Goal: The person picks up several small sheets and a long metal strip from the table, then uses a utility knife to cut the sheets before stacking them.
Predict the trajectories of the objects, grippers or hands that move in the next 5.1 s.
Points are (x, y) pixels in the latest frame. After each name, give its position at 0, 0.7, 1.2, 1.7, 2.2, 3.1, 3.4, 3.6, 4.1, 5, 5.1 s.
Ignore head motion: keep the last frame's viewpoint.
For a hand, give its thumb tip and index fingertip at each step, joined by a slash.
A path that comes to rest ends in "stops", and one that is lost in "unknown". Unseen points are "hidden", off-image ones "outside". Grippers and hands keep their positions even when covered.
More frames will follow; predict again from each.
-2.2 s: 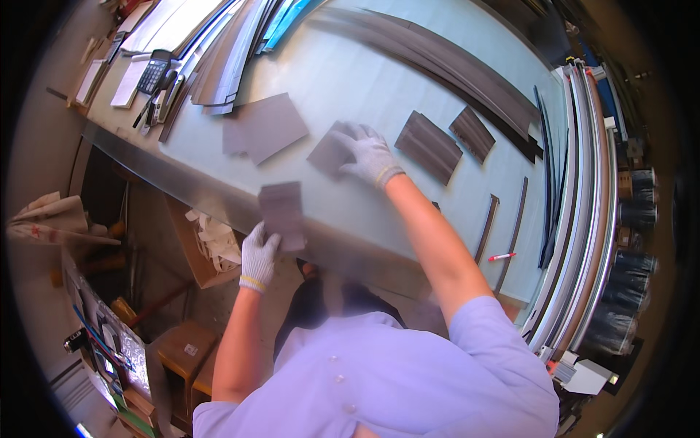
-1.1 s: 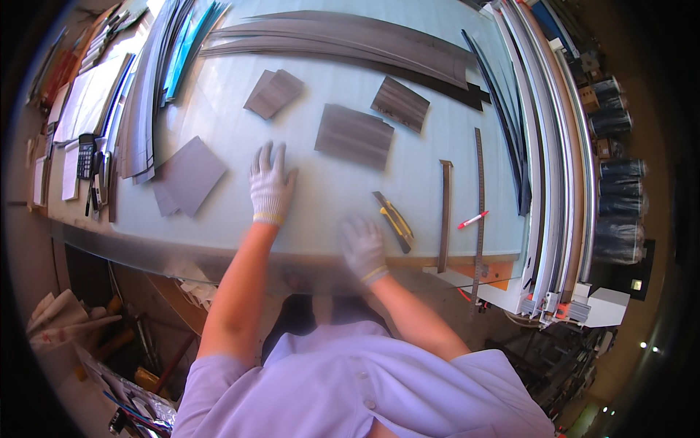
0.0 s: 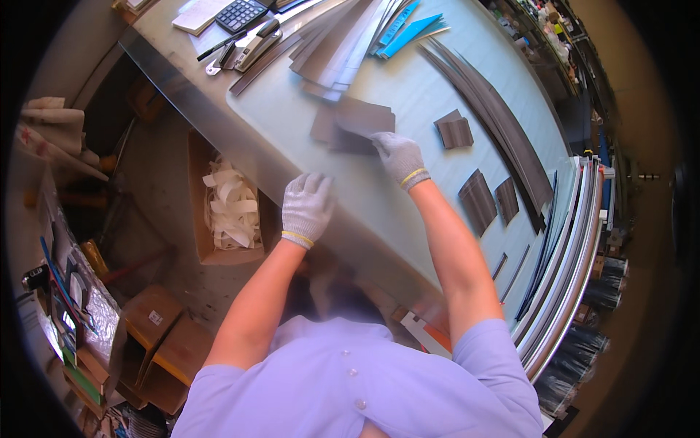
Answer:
stack of grey-brown sheets: (359, 135) (357, 210) (359, 214) (358, 213) (365, 221) (380, 222) (378, 222) (380, 222) (400, 215) (373, 214) (350, 219)
stack of dark wood-grain sheets: (478, 201) (478, 201) (478, 201) (478, 201) (478, 201) (475, 196) (480, 185) (480, 187) (466, 206) stops
left hand: (332, 198)/(330, 178) (333, 196)/(339, 198) (343, 206)/(343, 199) (328, 189)/(337, 195) (349, 211)/(347, 205) (364, 212)/(361, 202) (361, 212)/(358, 203) (363, 212)/(359, 202) (433, 239)/(425, 198) (319, 230)/(307, 228) (304, 231)/(290, 230)
right hand: (375, 145)/(374, 136) (368, 239)/(369, 223) (366, 148)/(367, 135) (407, 160)/(408, 157) (467, 212)/(479, 203) (467, 210)/(480, 202) (476, 199)/(478, 201) (479, 200)/(484, 199) (467, 224)/(466, 226) (393, 226)/(411, 200) (375, 229)/(390, 198)

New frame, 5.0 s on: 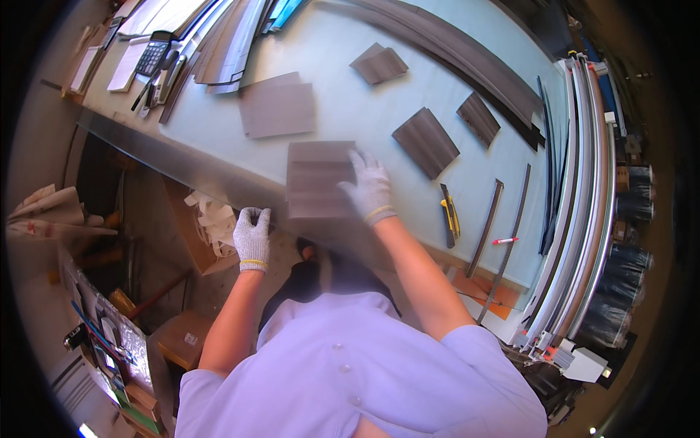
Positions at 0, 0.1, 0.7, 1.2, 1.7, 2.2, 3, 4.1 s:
stack of grey-brown sheets: (323, 180) (300, 192) (308, 190) (307, 182) (317, 177) (329, 201) (331, 204) (346, 203)
left hand: (268, 211)/(260, 213) (260, 217)/(251, 220) (280, 206)/(275, 188) (291, 189)/(292, 179) (297, 187)/(296, 173) (319, 194)/(328, 183) (312, 194)/(326, 187) (320, 216)/(323, 199)
right hand: (342, 185)/(352, 152) (323, 194)/(327, 158) (327, 188)/(325, 165) (319, 169)/(320, 158) (335, 187)/(332, 185) (352, 192)/(344, 183) (354, 192)/(348, 184) (388, 201)/(411, 163)

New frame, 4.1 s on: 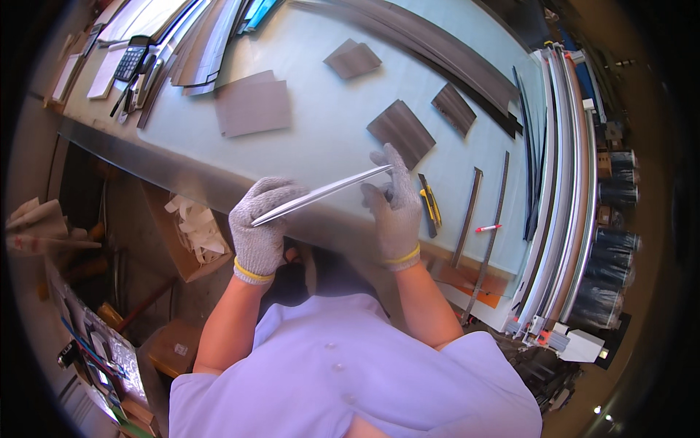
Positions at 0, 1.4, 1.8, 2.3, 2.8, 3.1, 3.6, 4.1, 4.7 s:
stack of grey-brown sheets: (323, 195) (324, 189) (322, 178) (316, 169) (313, 175) (323, 179) (323, 179) (310, 200) (317, 177)
left hand: (296, 207)/(298, 191) (309, 197)/(310, 187) (272, 177)/(268, 160) (297, 184)/(294, 167) (287, 178)/(292, 168) (293, 196)/(309, 179) (291, 188)/(292, 176) (295, 192)/(305, 188) (289, 180)/(286, 161)
right hand: (365, 189)/(385, 150) (367, 199)/(361, 190) (356, 183)/(356, 181) (346, 171)/(348, 168) (348, 172)/(352, 160) (344, 169)/(346, 160) (334, 193)/(330, 189) (338, 198)/(335, 191) (337, 186)/(344, 195)

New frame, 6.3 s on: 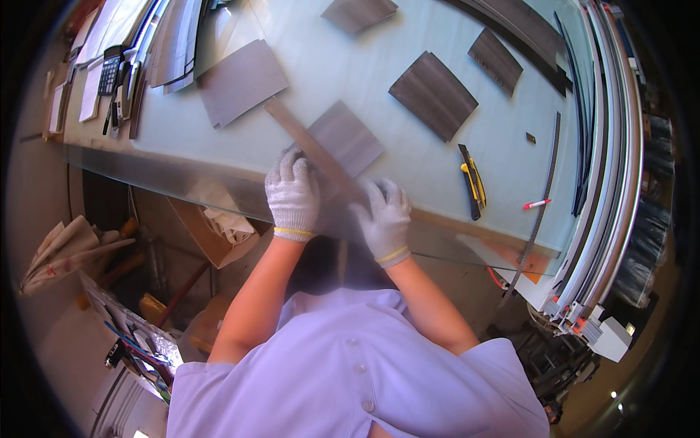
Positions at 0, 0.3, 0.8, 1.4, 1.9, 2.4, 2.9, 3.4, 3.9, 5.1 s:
yellow and black utility knife: (472, 181) (472, 181) (472, 181) (472, 181) (472, 181) (472, 181) (472, 181) (472, 181) (416, 166) (317, 132)
long flat metal strip: (320, 157) (327, 155) (337, 148) (342, 142) (347, 142) (342, 145) (333, 157) (344, 171) (328, 169) (326, 160)
left hand: (308, 173)/(304, 160) (305, 175)/(304, 147) (298, 181)/(303, 145) (297, 181)/(305, 147) (296, 178)/(303, 146) (296, 181)/(305, 147) (323, 176)/(306, 143) (333, 182)/(291, 132) (332, 179)/(289, 129) (319, 164)/(294, 127)
right hand: (360, 204)/(369, 182) (370, 214)/(377, 193) (369, 216)/(375, 197) (369, 218)/(375, 196) (370, 216)/(375, 195) (369, 216)/(374, 195) (372, 210)/(375, 194) (424, 200)/(436, 179) (420, 184)/(427, 168) (336, 139)/(318, 115)

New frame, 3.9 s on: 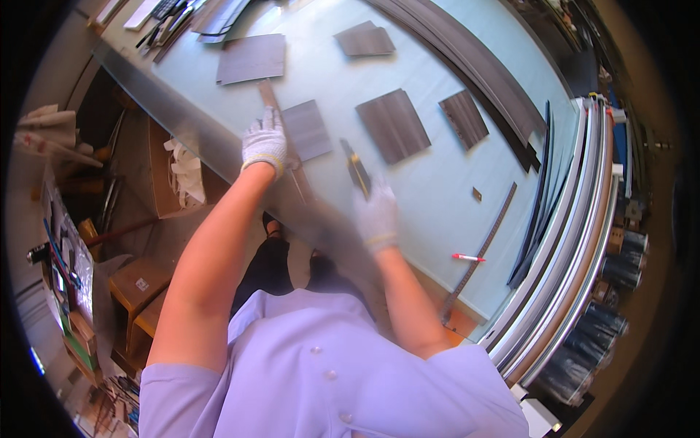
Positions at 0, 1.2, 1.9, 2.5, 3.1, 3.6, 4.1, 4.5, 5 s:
yellow and black utility knife: (358, 172) (291, 114) (290, 118) (305, 125) (320, 180) (315, 184) (296, 138) (319, 175) (313, 180)
left hand: (287, 165)/(273, 109) (282, 148)/(277, 109) (286, 158)/(277, 111) (290, 162)/(277, 111) (292, 167)/(277, 113) (292, 165)/(277, 112) (288, 159)/(277, 111) (291, 163)/(277, 114) (292, 165)/(277, 112)
right hand: (356, 191)/(368, 182) (303, 128)/(299, 104) (303, 133)/(299, 112) (312, 146)/(307, 120) (325, 187)/(317, 160) (324, 196)/(318, 167) (303, 154)/(302, 126) (326, 184)/(318, 155) (324, 197)/(317, 165)

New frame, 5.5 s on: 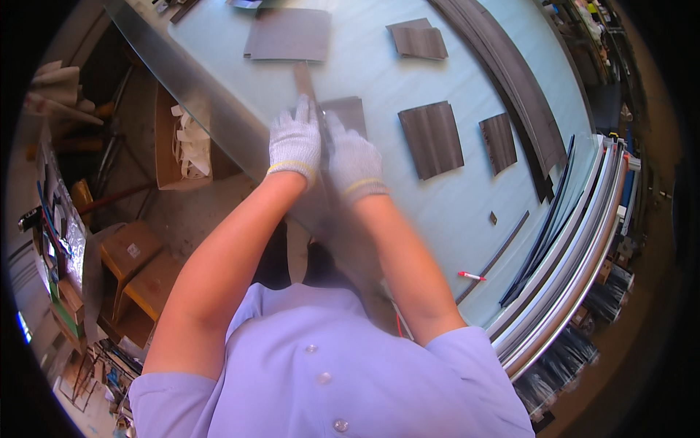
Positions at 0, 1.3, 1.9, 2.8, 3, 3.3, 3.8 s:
yellow and black utility knife: (326, 134) (347, 169) (333, 156) (428, 240) stops
long flat metal strip: (319, 137) (315, 138) (316, 136) (359, 177) (451, 251) (440, 266) (440, 266)
small grey-brown cut sheets: hidden hidden hidden (300, 162) (309, 180) (315, 191) (275, 177)
left hand: (310, 151)/(305, 99) (314, 166)/(304, 103) (310, 157)/(305, 104) (277, 167)/(279, 147) (278, 188)/(281, 175) (270, 215)/(273, 208) (262, 184)/(270, 177)
right hand: (335, 144)/(333, 113) (354, 184)/(350, 152) (340, 180)/(348, 148) (361, 219)/(363, 215) (422, 278)/(426, 276) (382, 233)/(401, 229) (331, 161)/(344, 150)

